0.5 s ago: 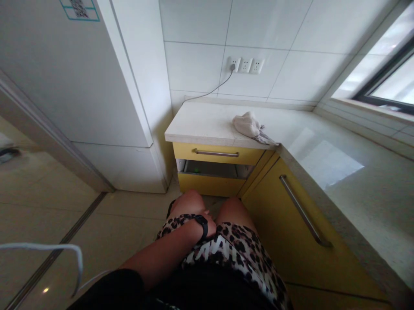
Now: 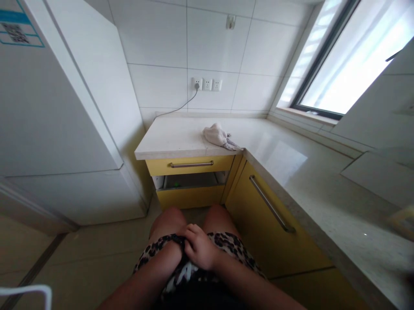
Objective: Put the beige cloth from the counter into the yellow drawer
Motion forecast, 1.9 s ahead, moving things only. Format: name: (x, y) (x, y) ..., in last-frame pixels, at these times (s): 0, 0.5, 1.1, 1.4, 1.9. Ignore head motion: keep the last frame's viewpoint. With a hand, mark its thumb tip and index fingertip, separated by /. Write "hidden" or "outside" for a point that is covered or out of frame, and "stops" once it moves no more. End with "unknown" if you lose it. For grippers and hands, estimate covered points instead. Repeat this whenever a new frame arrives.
right hand: (186, 243)/(176, 235) (196, 222)/(189, 219) (200, 219)/(195, 213) (200, 220)/(195, 214) (199, 223)/(194, 215)

